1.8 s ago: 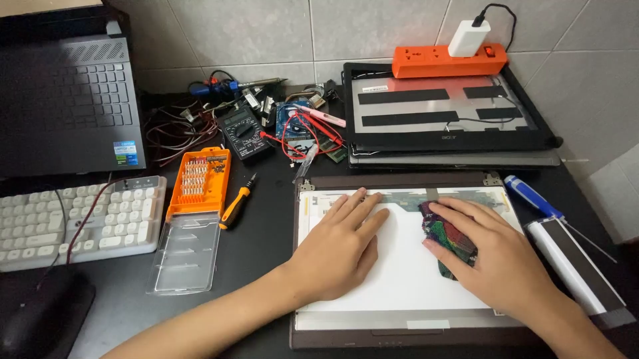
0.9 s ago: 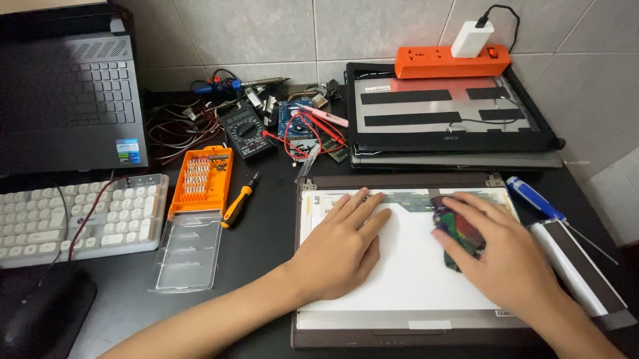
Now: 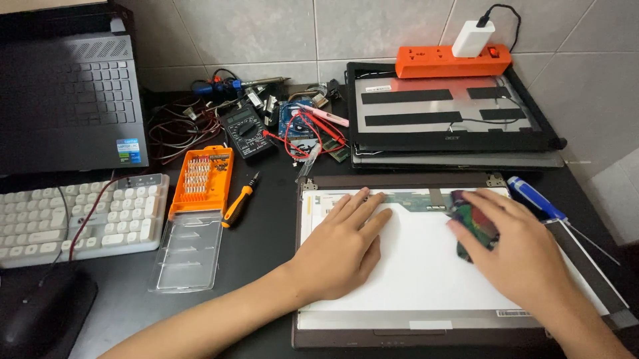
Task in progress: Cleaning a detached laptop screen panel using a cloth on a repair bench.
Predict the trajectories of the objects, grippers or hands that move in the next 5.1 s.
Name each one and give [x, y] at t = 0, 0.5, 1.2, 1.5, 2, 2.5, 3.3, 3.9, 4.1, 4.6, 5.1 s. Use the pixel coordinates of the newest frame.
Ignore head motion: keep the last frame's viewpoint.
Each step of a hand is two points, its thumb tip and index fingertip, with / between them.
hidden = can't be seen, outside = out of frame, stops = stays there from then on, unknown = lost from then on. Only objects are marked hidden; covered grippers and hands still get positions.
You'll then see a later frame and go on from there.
multicolored patterned cloth: [473, 224] [439, 254] [441, 250] [455, 237] [438, 254] [468, 227] [460, 232] [467, 230] [421, 273] [449, 240] [478, 227]
right hand: [451, 226]/[462, 195] [420, 269]/[412, 224] [421, 262]/[417, 218] [434, 245]/[435, 206] [419, 266]/[414, 223] [448, 230]/[461, 197] [438, 240]/[447, 201] [445, 234]/[457, 201] [404, 286]/[397, 243] [429, 252]/[436, 204] [459, 228]/[468, 206]

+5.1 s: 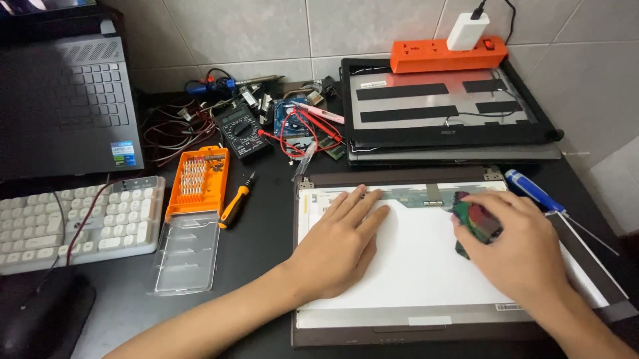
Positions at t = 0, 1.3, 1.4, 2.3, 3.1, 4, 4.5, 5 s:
multicolored patterned cloth: [475, 221] [446, 235] [422, 255] [423, 261] [466, 227] [430, 266] [472, 230] [510, 122]
right hand: [456, 223]/[465, 200] [427, 243]/[434, 207] [413, 270]/[403, 225] [422, 278]/[397, 240] [457, 237]/[453, 209] [420, 281]/[409, 249] [455, 233]/[455, 213] [487, 123]/[493, 103]

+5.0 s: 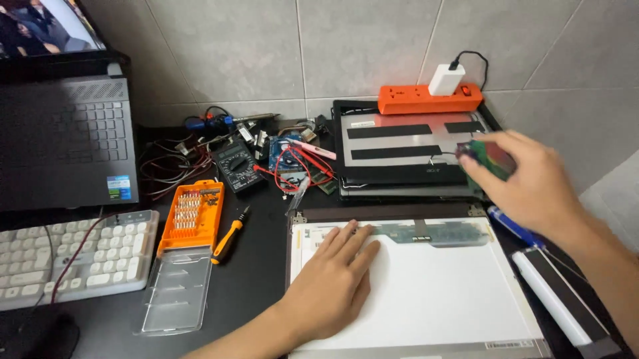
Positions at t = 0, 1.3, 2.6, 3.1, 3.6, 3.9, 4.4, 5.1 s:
multicolored patterned cloth: [486, 162] [413, 150] stops
white and gray cleaning brush tool: [561, 301] [561, 301] [497, 281] [425, 262] [415, 318] [450, 242] [486, 224] [455, 257]
right hand: [465, 163]/[470, 144] [430, 142]/[441, 87] [500, 240]/[459, 240] [420, 272]/[404, 257] [385, 331]/[396, 288] [424, 263]/[424, 239] [462, 239]/[460, 223] [431, 274]/[435, 268]

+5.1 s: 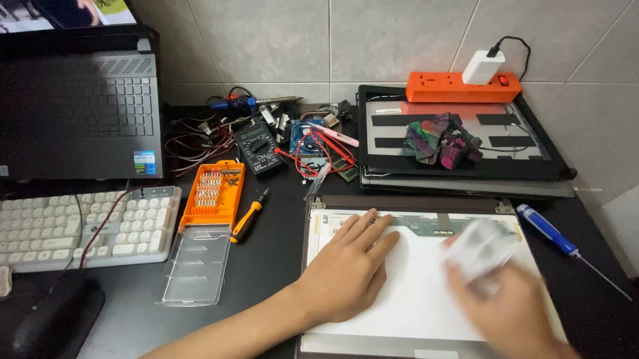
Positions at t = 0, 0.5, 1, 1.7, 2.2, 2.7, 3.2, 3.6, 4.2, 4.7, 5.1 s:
white and gray cleaning brush tool: [479, 255] [500, 231] [500, 226] [464, 272] [492, 238] [475, 237] [482, 239] [456, 305] [514, 257] [509, 280] [493, 281]
right hand: [451, 271]/[456, 265] [475, 254]/[484, 230] [484, 242]/[497, 229] [444, 278]/[447, 255] [464, 258]/[476, 240] [463, 253]/[475, 236] [452, 260]/[445, 249] [426, 316]/[409, 297] [472, 286]/[463, 274] [462, 310]/[457, 299] [442, 306]/[441, 292]

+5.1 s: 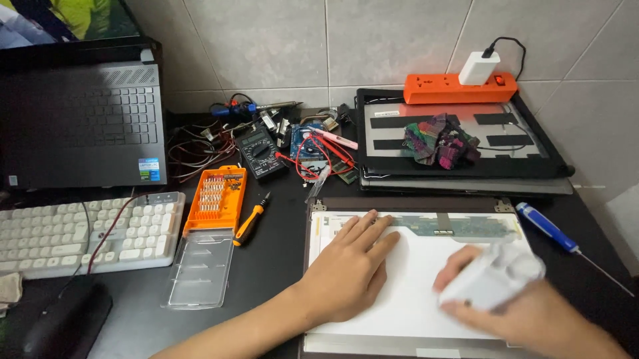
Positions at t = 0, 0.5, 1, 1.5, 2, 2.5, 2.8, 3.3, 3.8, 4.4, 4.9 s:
white and gray cleaning brush tool: [491, 279] [510, 258] [506, 239] [499, 228] [485, 236] [465, 262] [464, 266] [492, 236] [485, 237] [482, 236] [466, 253]
right hand: [443, 305]/[441, 292] [475, 273]/[478, 258] [462, 254]/[467, 247] [460, 252]/[461, 240] [451, 259]/[453, 247] [433, 281]/[422, 262] [430, 285]/[419, 270] [453, 257]/[447, 239] [448, 259]/[445, 243] [447, 259]/[465, 257] [437, 275]/[436, 254]

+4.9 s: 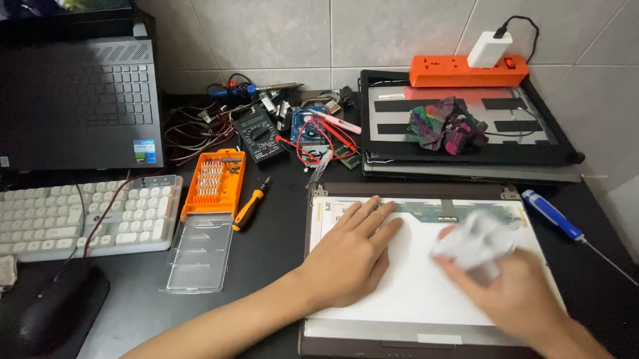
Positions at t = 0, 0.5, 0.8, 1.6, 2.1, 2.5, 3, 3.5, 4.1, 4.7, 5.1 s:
white and gray cleaning brush tool: [472, 243] [455, 272] [490, 227] [453, 281] [458, 270] [508, 214] [468, 250] [453, 292] [464, 284] [473, 277] [489, 254]
right hand: [441, 265]/[441, 244] [423, 294]/[419, 274] [454, 250]/[459, 238] [416, 301]/[416, 280] [420, 288]/[417, 268] [465, 235]/[473, 224] [433, 268]/[435, 252] [414, 314]/[409, 287] [422, 294]/[421, 281] [433, 287]/[429, 275] [444, 269]/[440, 259]

